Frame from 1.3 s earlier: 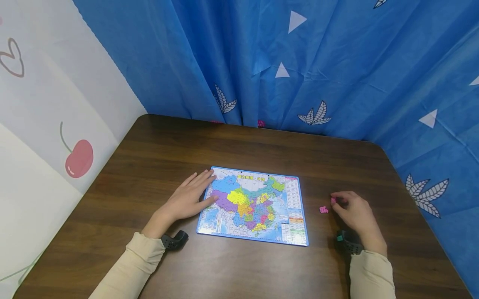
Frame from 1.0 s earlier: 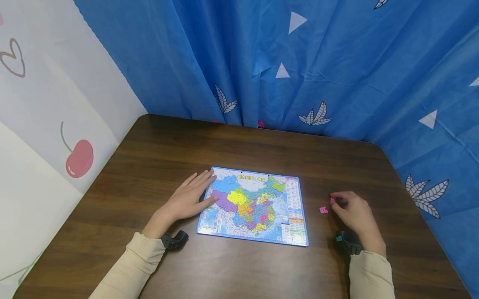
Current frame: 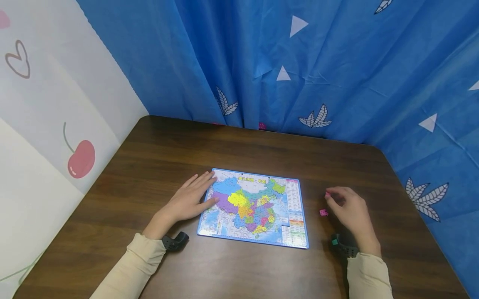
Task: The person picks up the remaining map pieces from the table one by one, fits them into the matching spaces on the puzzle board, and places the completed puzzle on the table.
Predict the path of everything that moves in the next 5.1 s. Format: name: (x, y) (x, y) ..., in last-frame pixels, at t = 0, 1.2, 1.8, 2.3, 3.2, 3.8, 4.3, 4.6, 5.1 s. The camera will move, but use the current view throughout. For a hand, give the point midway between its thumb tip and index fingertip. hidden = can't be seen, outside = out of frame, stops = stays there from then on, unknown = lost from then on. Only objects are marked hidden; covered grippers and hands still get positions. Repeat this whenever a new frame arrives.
small pink map puzzle piece: (328, 195) (310, 188) (300, 189) (290, 189) (276, 194) (268, 198) (263, 201) (260, 202) (259, 203)
right hand: (329, 196) (311, 190) (299, 192) (289, 193) (274, 198) (266, 202) (261, 204) (259, 205) (257, 207)

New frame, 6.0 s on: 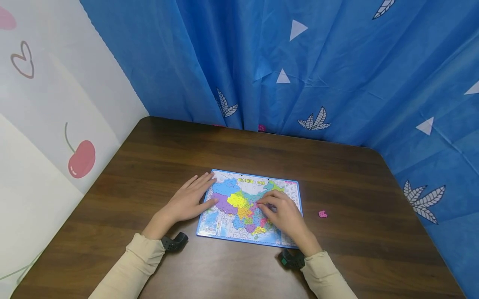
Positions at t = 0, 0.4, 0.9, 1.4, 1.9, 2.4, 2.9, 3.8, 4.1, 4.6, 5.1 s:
right hand: (257, 208) (258, 207) (258, 207) (258, 207) (262, 207) (269, 205) (275, 204) (294, 199) (300, 197) (308, 195) (315, 195)

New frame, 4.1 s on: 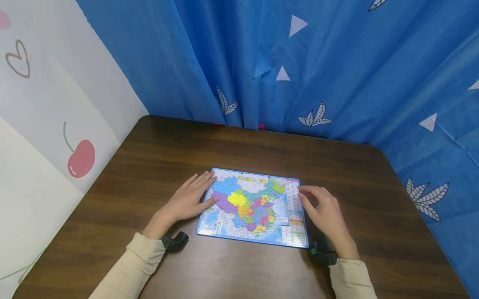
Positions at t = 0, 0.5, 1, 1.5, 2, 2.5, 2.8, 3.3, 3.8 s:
right hand: (300, 195) (308, 193) (315, 193) (320, 193) (325, 193) (328, 198) (327, 205) (325, 213) (321, 214)

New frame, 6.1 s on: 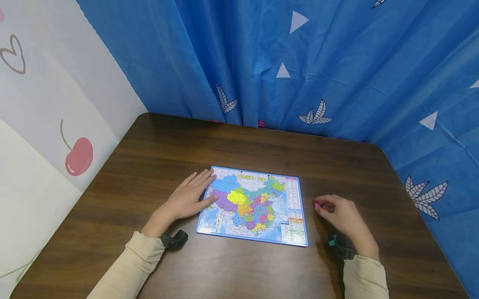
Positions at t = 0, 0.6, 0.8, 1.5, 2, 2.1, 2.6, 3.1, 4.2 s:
notched magenta map puzzle piece: (317, 205) (314, 203) (312, 201) (307, 199) (302, 198) (301, 198) (294, 196) (286, 195) (274, 196)
right hand: (317, 209) (313, 205) (311, 204) (306, 203) (301, 202) (299, 202) (293, 200) (284, 199) (270, 200)

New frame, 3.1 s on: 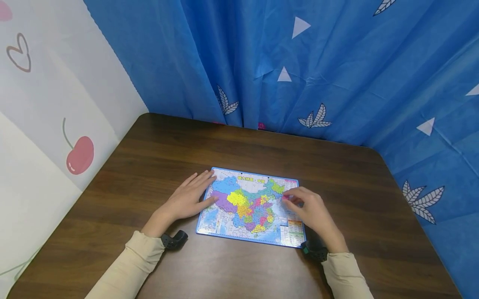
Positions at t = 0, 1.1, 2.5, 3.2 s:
notched magenta map puzzle piece: (286, 197) (273, 198) (271, 197) hidden
right hand: (283, 201) (270, 201) (268, 202) unknown

